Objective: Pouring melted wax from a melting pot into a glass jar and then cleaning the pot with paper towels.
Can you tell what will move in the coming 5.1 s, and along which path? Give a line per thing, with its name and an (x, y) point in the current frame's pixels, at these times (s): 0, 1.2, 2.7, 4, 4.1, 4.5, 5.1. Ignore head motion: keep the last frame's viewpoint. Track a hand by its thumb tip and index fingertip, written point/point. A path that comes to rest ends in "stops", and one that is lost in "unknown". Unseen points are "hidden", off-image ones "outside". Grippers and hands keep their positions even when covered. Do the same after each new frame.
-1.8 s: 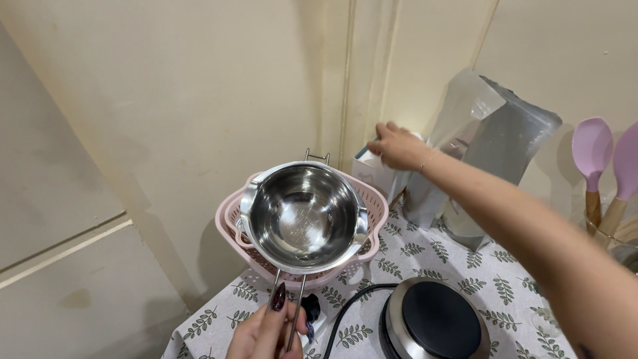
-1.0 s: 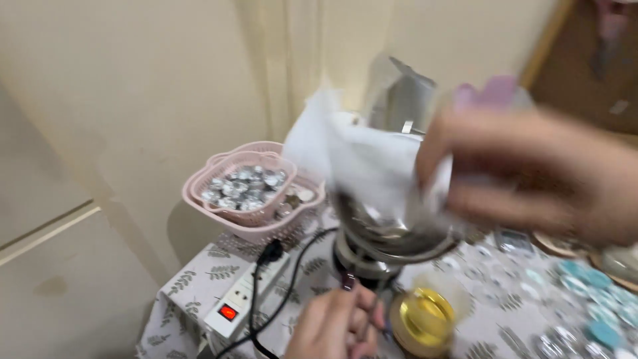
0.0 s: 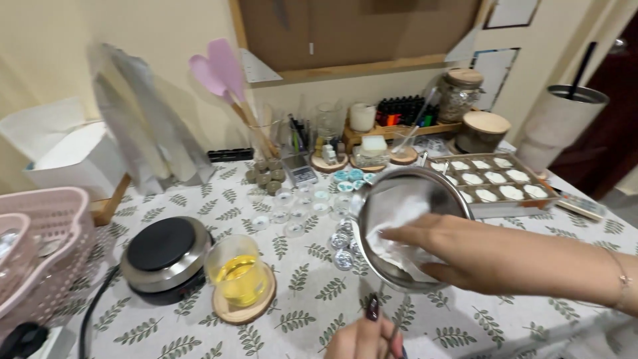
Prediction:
stainless steel melting pot: (414, 227) (392, 210) (401, 211) (383, 233) (385, 225) (382, 220) (450, 227)
white paper towel: (401, 234) (385, 238) (394, 246) (384, 214) (377, 241) (347, 239) (609, 192)
left hand: (367, 309)/(390, 352) (360, 279)/(379, 318) (354, 276)/(379, 319) (350, 308)/(375, 355) (348, 304)/(375, 348) (354, 304)/(376, 338) (393, 289)/(416, 345)
right hand: (423, 265)/(388, 229) (390, 240)/(375, 224) (400, 237)/(391, 236) (403, 237)/(405, 228) (401, 248)/(407, 247) (366, 256)/(356, 252) outside

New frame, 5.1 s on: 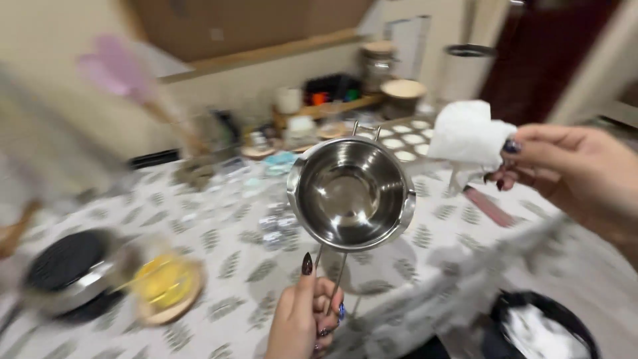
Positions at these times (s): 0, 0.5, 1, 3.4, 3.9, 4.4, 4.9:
stainless steel melting pot: (351, 193) (532, 219) (421, 195) hidden hidden (232, 216) (270, 228)
white paper towel: (469, 138) (597, 311) hidden hidden hidden hidden hidden
white paper towel: hidden hidden hidden outside (159, 178) (179, 166) (213, 145)
left hand: (305, 262)/(332, 309) (464, 256)/(469, 305) (372, 244)/(385, 294) unknown
right hand: (518, 147)/(496, 151) (632, 334)/(620, 330) (624, 293)/(634, 294) (73, 193)/(90, 159) (183, 182)/(201, 164) (210, 170)/(231, 126) (241, 168)/(254, 114)

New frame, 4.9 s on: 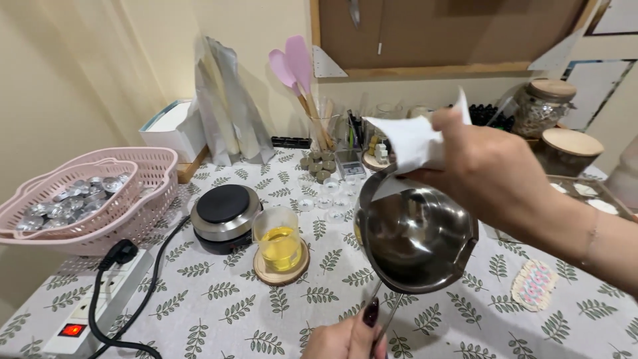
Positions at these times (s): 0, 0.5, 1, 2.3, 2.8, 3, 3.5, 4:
stainless steel melting pot: (416, 231) (390, 245) (413, 283) (412, 292) (420, 294) (418, 294) (419, 293) (423, 289)
white paper towel: (417, 145) (458, 175) (398, 272) (397, 268) (396, 295) (396, 288) (383, 291) (396, 265)
left hand: (363, 309)/(373, 352) (328, 298)/(360, 329) (346, 310)/(363, 346) (375, 340)/outside (377, 344)/outside (375, 344)/outside (377, 349)/outside (386, 345)/outside
right hand: (419, 170)/(450, 125) (512, 154)/(481, 152) (443, 316)/(426, 303) (415, 285)/(407, 269) (415, 325)/(404, 319) (397, 298)/(384, 283) (386, 296)/(379, 276) (400, 282)/(388, 274)

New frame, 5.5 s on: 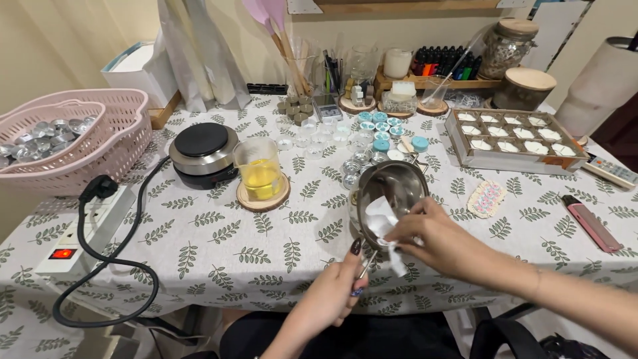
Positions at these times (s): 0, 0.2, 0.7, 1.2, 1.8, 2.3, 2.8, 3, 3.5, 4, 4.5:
stainless steel melting pot: (391, 202) (393, 207) (394, 210) (394, 206) (389, 205) (393, 212) (390, 212) (396, 219) (393, 215) (393, 212) (392, 209)
white paper towel: (383, 224) (397, 201) (389, 187) (378, 184) (371, 213) (362, 202) (379, 222) (384, 195) (391, 185) (367, 217) (362, 211)
left hand: (355, 249)/(354, 291) (352, 248)/(350, 290) (349, 249)/(344, 292) (354, 249)/(353, 292) (347, 251)/(373, 283) (356, 260)/(368, 297) (344, 251)/(353, 296) (344, 256)/(352, 302) (343, 255)/(351, 297) (347, 255)/(355, 300) (345, 252)/(350, 291)
right hand: (399, 252)/(385, 235) (419, 227)/(406, 223) (433, 207)/(405, 194) (397, 218)/(376, 196) (388, 229)/(393, 225) (365, 206)/(360, 214) (397, 241)/(383, 242) (421, 212)/(419, 205) (441, 203)/(422, 195) (375, 236)/(362, 226) (367, 223)/(359, 220)

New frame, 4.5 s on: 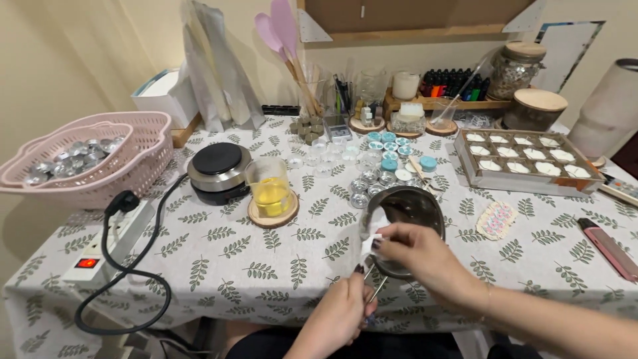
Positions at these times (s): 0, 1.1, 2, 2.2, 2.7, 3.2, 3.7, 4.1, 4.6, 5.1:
stainless steel melting pot: (404, 229) (397, 229) (388, 234) (383, 231) (383, 235) (382, 229) (388, 231) (383, 231) (379, 245) (371, 241)
white paper towel: (374, 230) (371, 251) (419, 210) (412, 254) (369, 242) (364, 231) (365, 239) (382, 241) (442, 192) (422, 231)
left hand: (358, 272)/(363, 312) (354, 275)/(361, 318) (340, 269)/(342, 317) (337, 270)/(342, 315) (336, 272)/(341, 318) (339, 269)/(348, 318) (348, 276)/(357, 327) (338, 272)/(346, 321) (330, 288)/(339, 342) (331, 287)/(345, 342)
right hand: (379, 242)/(371, 240) (376, 263)/(376, 259) (448, 228)/(427, 221) (441, 259)/(421, 258) (389, 261)/(388, 261) (374, 255)/(368, 249) (366, 261)/(356, 242) (409, 281)/(385, 261) (460, 204)/(454, 188) (426, 228)/(440, 200)

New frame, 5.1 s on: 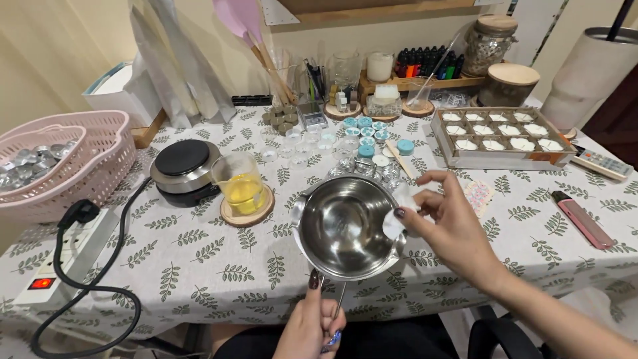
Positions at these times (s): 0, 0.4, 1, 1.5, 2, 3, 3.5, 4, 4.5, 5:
white paper towel: (398, 214) (392, 200) (400, 141) (344, 168) (323, 175) (377, 221) (339, 209) (350, 229) (323, 230) (331, 219)
left hand: (311, 277)/(327, 331) (311, 277)/(330, 332) (303, 268)/(319, 321) (320, 276)/(329, 327) (321, 276)/(329, 323) (305, 277)/(316, 323) (307, 281)/(319, 330) stops
right hand: (402, 212)/(415, 182) (395, 202)/(410, 180) (413, 151)/(424, 123) (373, 195)/(353, 181) (341, 204)/(325, 193) (391, 201)/(370, 194) (363, 244)/(342, 233) (375, 248)/(365, 243) (348, 247)/(327, 237) (360, 242)/(341, 233)

